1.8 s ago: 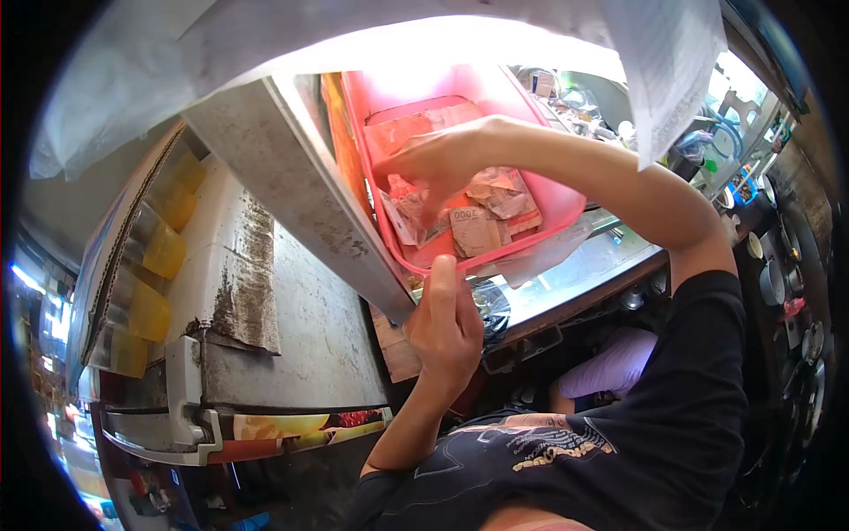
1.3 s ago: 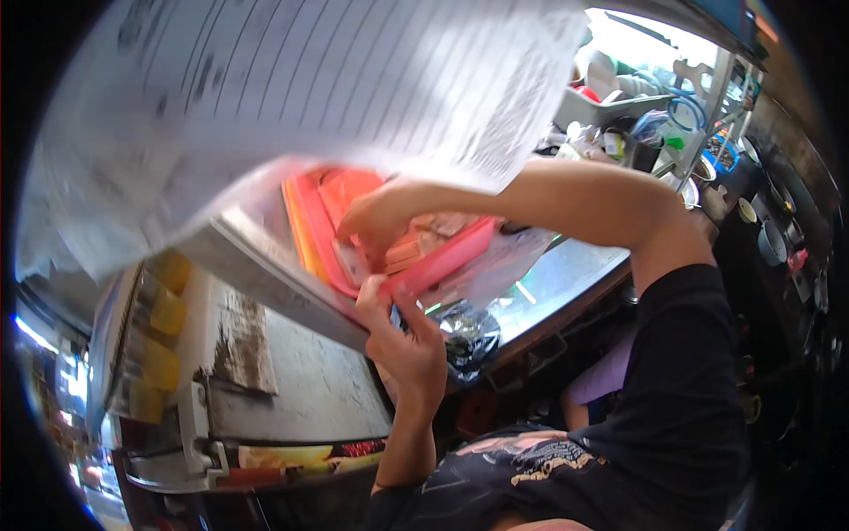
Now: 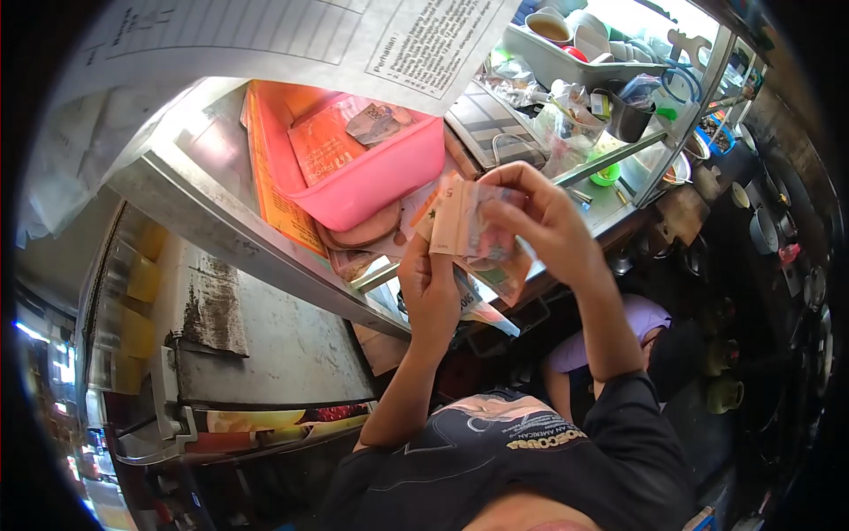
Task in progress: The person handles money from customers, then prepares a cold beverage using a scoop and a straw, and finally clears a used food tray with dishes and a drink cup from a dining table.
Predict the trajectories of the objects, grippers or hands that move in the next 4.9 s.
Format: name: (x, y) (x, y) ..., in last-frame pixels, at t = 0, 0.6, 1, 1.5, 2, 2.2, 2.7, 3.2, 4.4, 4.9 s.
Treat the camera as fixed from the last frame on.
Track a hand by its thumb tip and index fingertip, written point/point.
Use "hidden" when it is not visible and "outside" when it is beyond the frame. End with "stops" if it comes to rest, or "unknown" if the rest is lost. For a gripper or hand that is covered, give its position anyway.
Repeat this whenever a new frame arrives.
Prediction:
stack of orange banknotes: (472, 236) (426, 298) (421, 352) (410, 388) (434, 407) (405, 399) (371, 384) (378, 371) (355, 371) (354, 371)
plaid zip wallet: (494, 133) (490, 132) (490, 126) (563, 171) (449, 386) (414, 398) (394, 391) (390, 376) (381, 374) (378, 372)
blue banknote: (491, 316) (462, 364) (439, 416) (416, 441) (432, 430) (427, 440) (395, 423) (405, 413) (385, 410) (385, 410)
left hand: (441, 238)/(452, 218) (414, 282)/(410, 262) (416, 341)/(411, 315) (404, 375)/(420, 354) (428, 378)/(430, 374) (418, 391)/(403, 382) (382, 385)/(375, 381) (392, 372)/(375, 369) (369, 375)/(367, 371) (369, 376)/(366, 373)
right hand: (496, 205)/(487, 185) (509, 140)/(551, 143) (516, 107)/(523, 108) (662, 196)/(656, 171) (482, 421)/(484, 412) (444, 425)/(441, 416) (435, 386)/(428, 379) (418, 392)/(408, 378) (398, 367)/(398, 365) (393, 371)/(396, 365)

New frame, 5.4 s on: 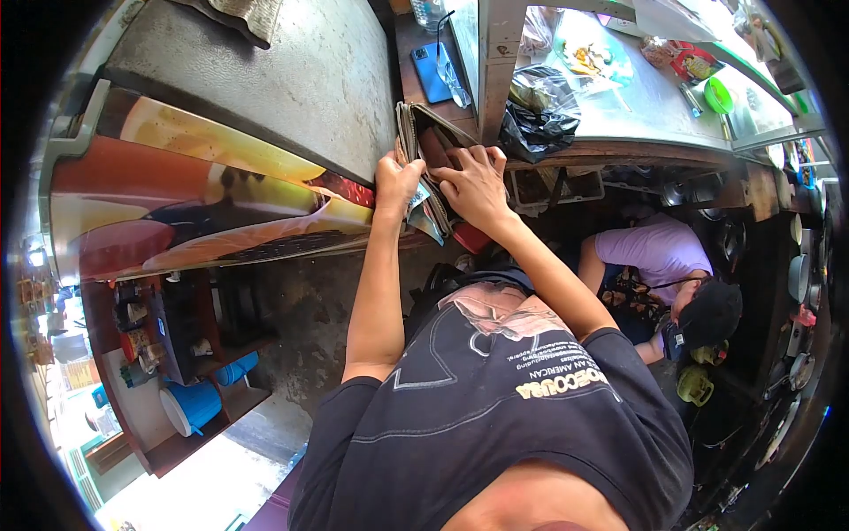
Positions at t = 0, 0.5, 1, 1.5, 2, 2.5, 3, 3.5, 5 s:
plaid zip wallet: (432, 157) (432, 156) (433, 156) (432, 155) (422, 167) (441, 168) (442, 166) (434, 163) (444, 179)
pinkish banknote: hidden hidden hidden hidden (438, 142) (660, 132) (633, 111) stops
right hand: (448, 177)/(439, 174) (452, 163)/(452, 157) (450, 167)/(446, 165) (446, 167)/(451, 165) (458, 163)/(465, 157) (667, 141)/(662, 140) (648, 113)/(657, 111) (471, 170)/(463, 161) (662, 126)/(668, 131)

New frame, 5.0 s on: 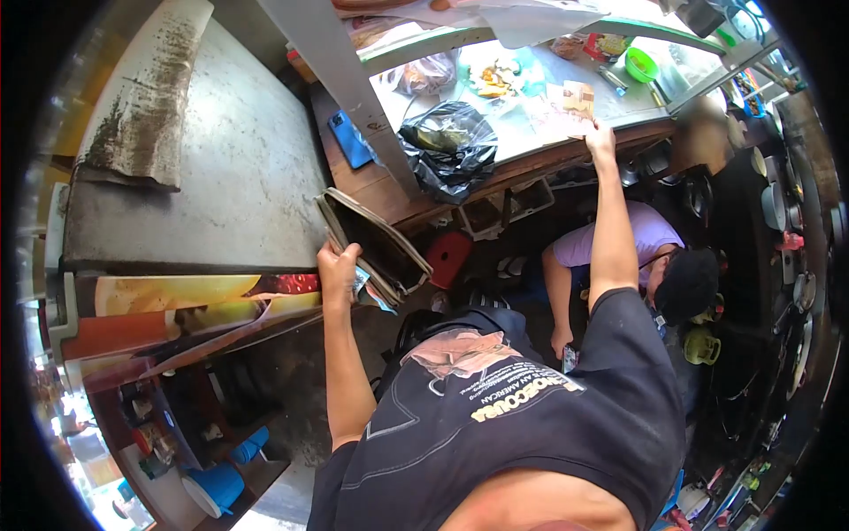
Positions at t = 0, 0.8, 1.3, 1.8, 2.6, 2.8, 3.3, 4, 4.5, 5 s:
stack of orange banknotes: hidden (452, 280) (555, 259) (460, 92) hidden hidden (708, 41) (567, 158) (544, 165) (551, 165)
plaid zip wallet: (375, 246) (478, 235) (597, 190) outside outside stops
blue banknote: (371, 289) (458, 369) (532, 388) (455, 289) outside hidden hidden hidden hidden hidden
tan banknote: (573, 106) (567, 110) (567, 110) (567, 110) (567, 110) (567, 110) (567, 110) (567, 110) (564, 104) (593, 118)
left hand: (357, 244)/(356, 233) (491, 286)/(466, 244) (577, 215)/(580, 182) outside/(511, 9) unknown
right hand: (586, 119)/(594, 122) (503, 331)/(480, 270) (641, 290)/(636, 234) unknown

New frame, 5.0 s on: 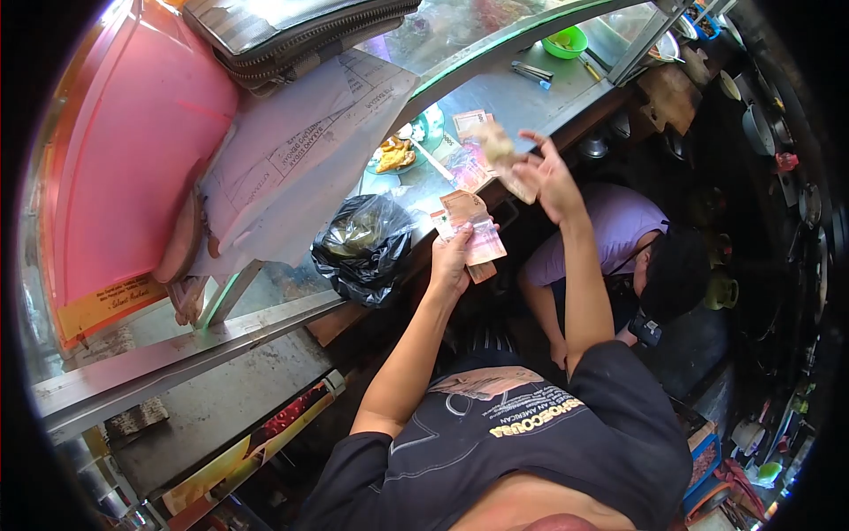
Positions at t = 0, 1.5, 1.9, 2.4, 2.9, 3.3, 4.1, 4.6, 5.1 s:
stack of orange banknotes: (471, 232) (467, 238) (451, 243) (462, 254) (453, 293) (451, 292) (434, 304) (377, 414) outside
pinkish banknote: (467, 162) (479, 144) (485, 145) hidden hidden hidden hidden hidden hidden
left hand: (471, 223)/(478, 214) (476, 232)/(479, 217) (458, 230)/(461, 224) (478, 261)/(474, 223) (461, 294)/(452, 260) (457, 294)/(450, 264) (442, 304)/(428, 273) (382, 418)/(376, 399) outside
right hand: (514, 167)/(518, 140) (484, 159)/(498, 151) (484, 131)/(491, 118) (459, 137)/(456, 120) outside outside outside (381, 405)/(401, 392) outside

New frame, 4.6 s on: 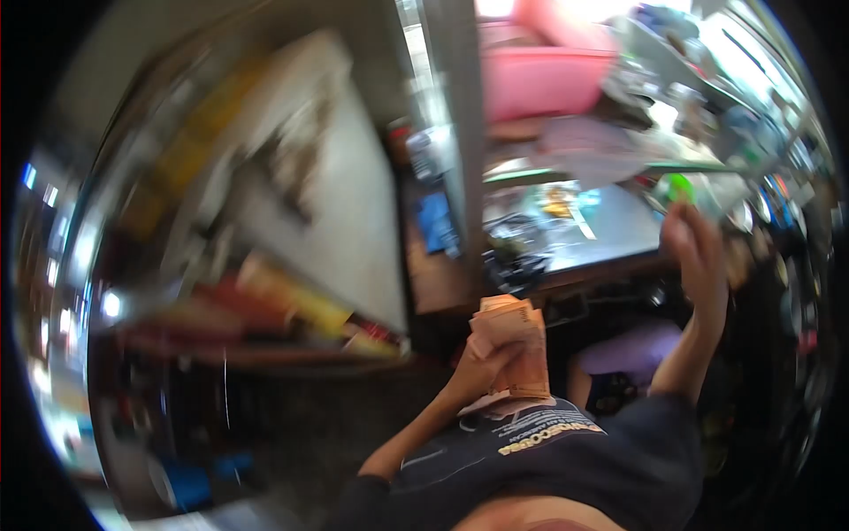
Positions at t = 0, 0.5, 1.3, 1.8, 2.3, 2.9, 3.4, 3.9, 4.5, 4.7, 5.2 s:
stack of orange banknotes: (512, 345) (268, 510) outside outside outside (147, 522) (139, 506) (136, 505) hidden hidden hidden
silver coin: hidden (259, 499) hidden hidden outside (146, 521) (137, 504) (135, 503) hidden hidden hidden
left hand: (516, 349)/(520, 331) (268, 509)/(257, 497) outside outside outside (144, 524)/(145, 519) (181, 530)/(183, 529) outside (217, 530)/(220, 529) (215, 524)/(219, 523) (159, 500)/(156, 497)
right hand: (664, 222)/(659, 232) (253, 494)/(252, 495) outside outside outside (143, 519)/(145, 519) (136, 503)/(137, 503) (136, 505)/(132, 501) outside (170, 515)/(172, 513) (173, 476)/(172, 470)

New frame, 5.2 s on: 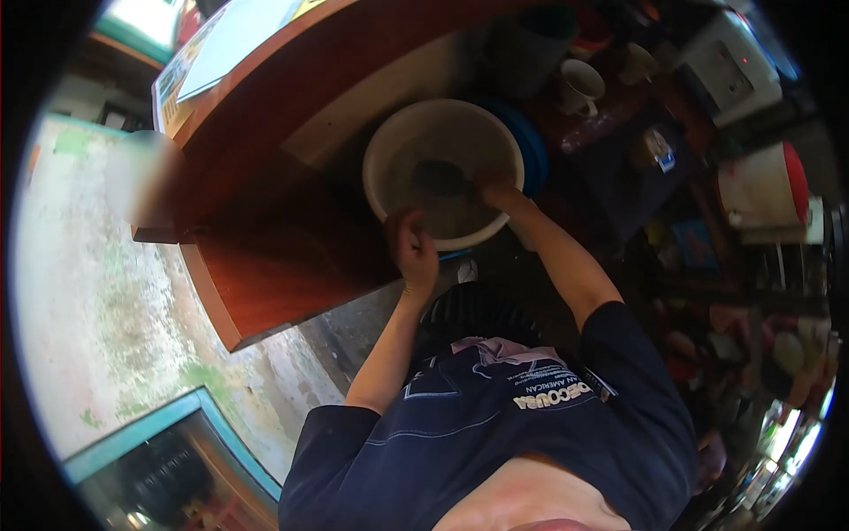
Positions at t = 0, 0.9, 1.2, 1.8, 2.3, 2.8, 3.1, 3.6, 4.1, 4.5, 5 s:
blue plastic ice scoop: (444, 179) (424, 162) (413, 158) (462, 164) (429, 201) (417, 171) (413, 170) (443, 156) (698, 153) (710, 149) (709, 153)
ice chunks: hidden hidden hidden hidden hidden (401, 179) (411, 172) (432, 158) (685, 157) (686, 148) (681, 145)
left hand: (420, 228)/(421, 214) (372, 202)/(362, 189) (372, 201)/(362, 188) (373, 202)/(363, 188) (374, 204)/(363, 190) (382, 197)/(360, 188) (417, 181)/(390, 164) (424, 173)/(409, 137) (658, 141)/(667, 124) (663, 136)/(662, 128) (669, 141)/(670, 130)
right hand: (471, 192)/(476, 179) (440, 165)/(455, 169) (432, 161)/(449, 170) (477, 161)/(496, 162) (441, 196)/(453, 192) (434, 167)/(445, 167) (433, 173)/(441, 177) (476, 166)/(478, 174) (703, 170)/(706, 193) (714, 162)/(720, 181) (714, 168)/(718, 177)

